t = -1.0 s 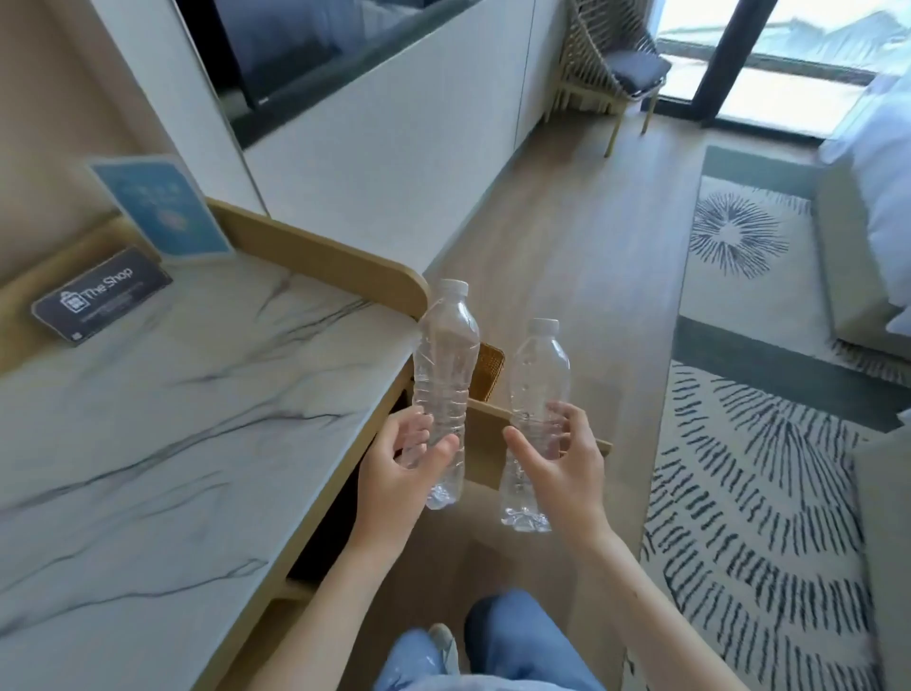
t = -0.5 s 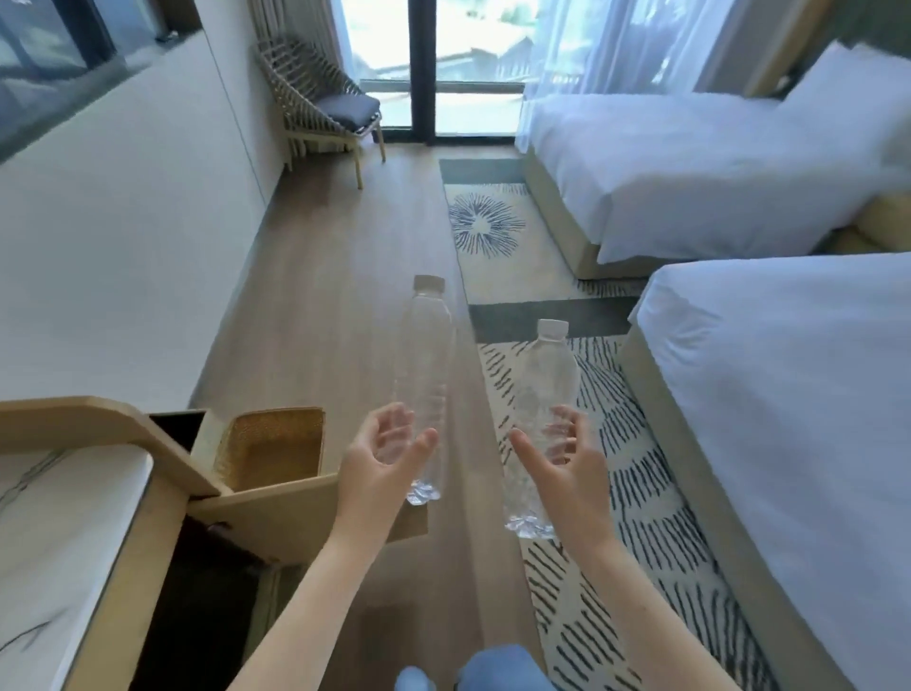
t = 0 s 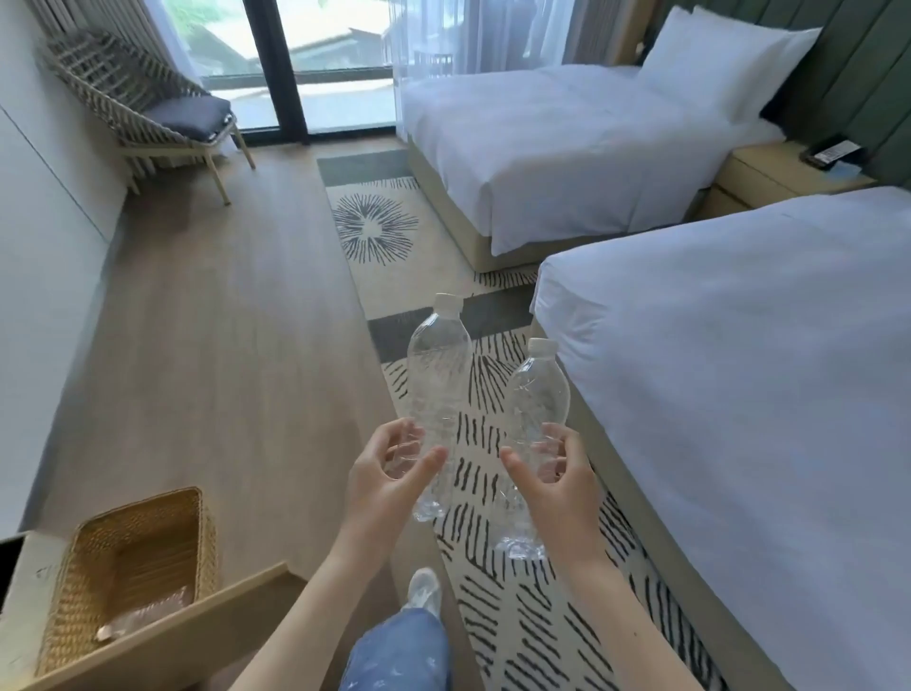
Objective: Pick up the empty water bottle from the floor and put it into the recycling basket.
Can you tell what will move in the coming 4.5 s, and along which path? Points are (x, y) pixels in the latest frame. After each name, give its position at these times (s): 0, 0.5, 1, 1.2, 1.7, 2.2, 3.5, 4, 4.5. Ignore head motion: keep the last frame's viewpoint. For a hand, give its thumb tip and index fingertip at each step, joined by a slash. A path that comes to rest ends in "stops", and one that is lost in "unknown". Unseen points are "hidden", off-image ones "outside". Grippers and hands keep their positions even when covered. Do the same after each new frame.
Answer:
clear plastic water bottle: (436, 406) (411, 216) (313, 167) (259, 170) (102, 273) outside (123, 577) (138, 582) (144, 582)
clear plastic water bottle: (532, 447) (475, 235) (360, 163) (298, 160) (128, 244) outside (141, 538) (150, 550) (156, 556)
left hand: (444, 453)/(423, 425) (420, 235)/(405, 233) (330, 172)/(316, 185) (281, 170)/(270, 188) (134, 265)/(111, 281) outside (132, 562)/(137, 582) (152, 565)/(152, 584) (158, 565)/(159, 588)
right hand: (502, 449)/(537, 426) (456, 236)/(477, 225) (349, 166)/(355, 161) (291, 162)/(290, 159) (129, 253)/(134, 247) outside (134, 550)/(139, 536) (147, 559)/(146, 546) (153, 565)/(151, 552)

